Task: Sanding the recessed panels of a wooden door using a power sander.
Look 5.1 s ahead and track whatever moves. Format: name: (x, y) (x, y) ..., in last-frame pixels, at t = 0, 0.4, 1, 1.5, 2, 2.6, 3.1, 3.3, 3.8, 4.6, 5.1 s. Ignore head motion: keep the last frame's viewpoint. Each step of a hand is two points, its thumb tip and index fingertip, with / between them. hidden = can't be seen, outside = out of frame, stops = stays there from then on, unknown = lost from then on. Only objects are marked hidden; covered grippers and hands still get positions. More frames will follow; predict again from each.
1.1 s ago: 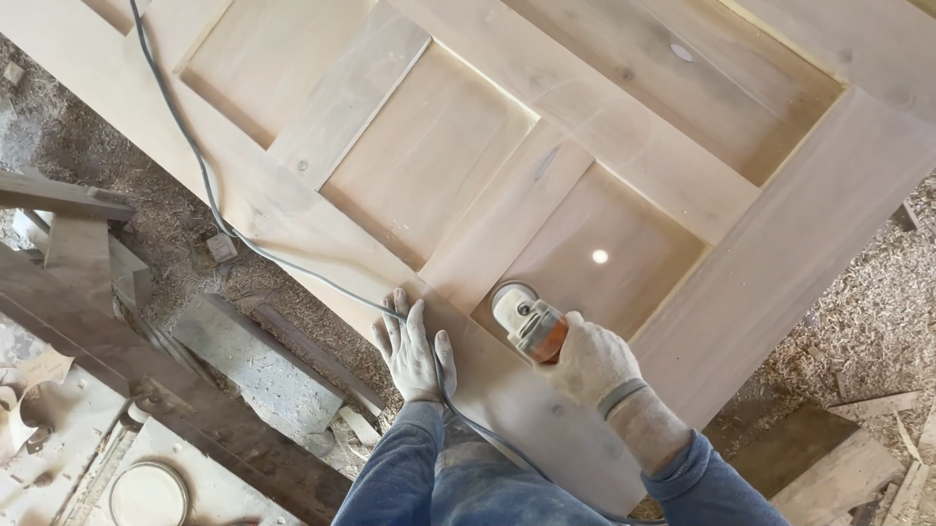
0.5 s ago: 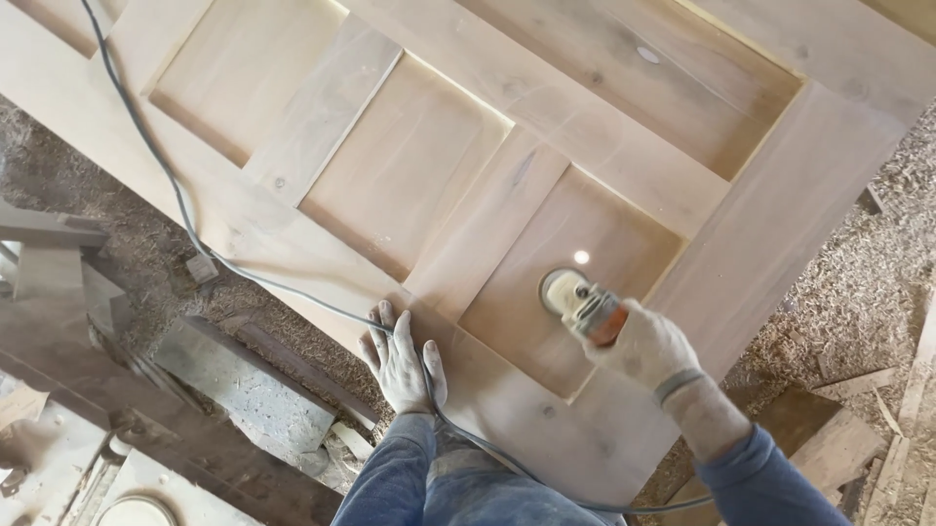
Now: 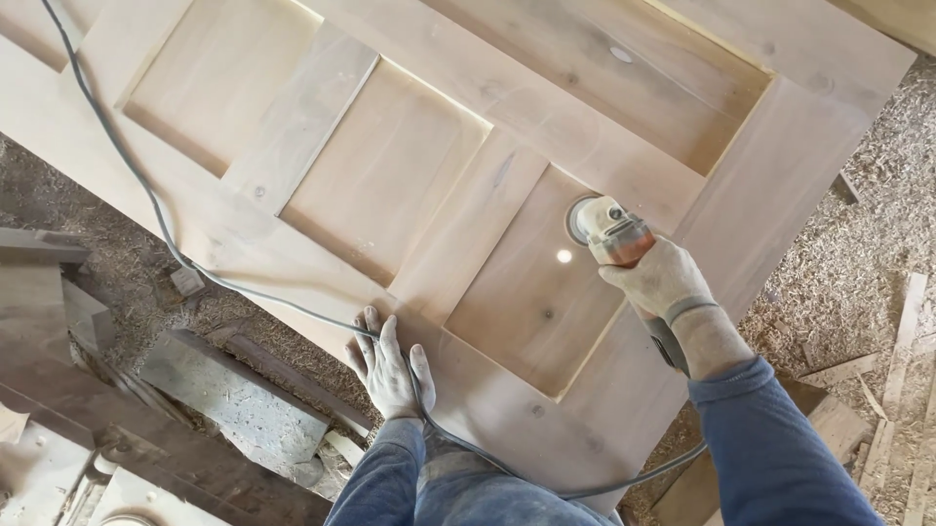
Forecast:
orange and grey corded power sander: (624, 244) (630, 293) (557, 345) (603, 224) (521, 325) (573, 250) (622, 236) (639, 264) (564, 366) (605, 321) (584, 375)
right hand: (602, 272)/(631, 259) (607, 320)/(633, 304) (557, 372)/(580, 347) (580, 256)/(607, 241) (522, 353)/(551, 328) (565, 286)/(590, 259) (605, 269)/(634, 259) (616, 294)/(644, 276) (569, 392)/(589, 365) (585, 341)/(617, 321) (584, 404)/(607, 381)

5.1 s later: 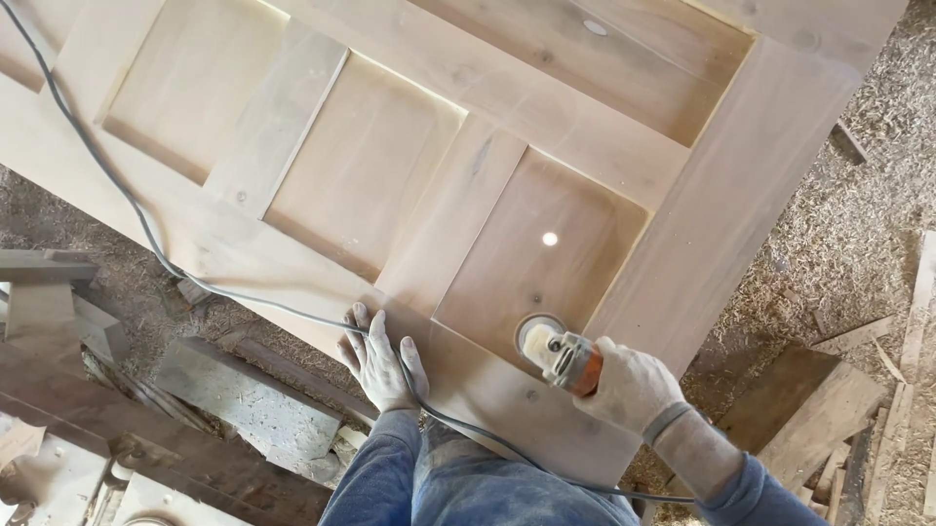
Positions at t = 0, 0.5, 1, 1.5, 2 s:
orange and grey corded power sander: (575, 364) (627, 276) (639, 257) (588, 324) (576, 373)
right hand: (577, 393)/(599, 368) (609, 302)/(636, 292) (620, 290)/(645, 274) (579, 349)/(611, 334) (576, 401)/(603, 379)

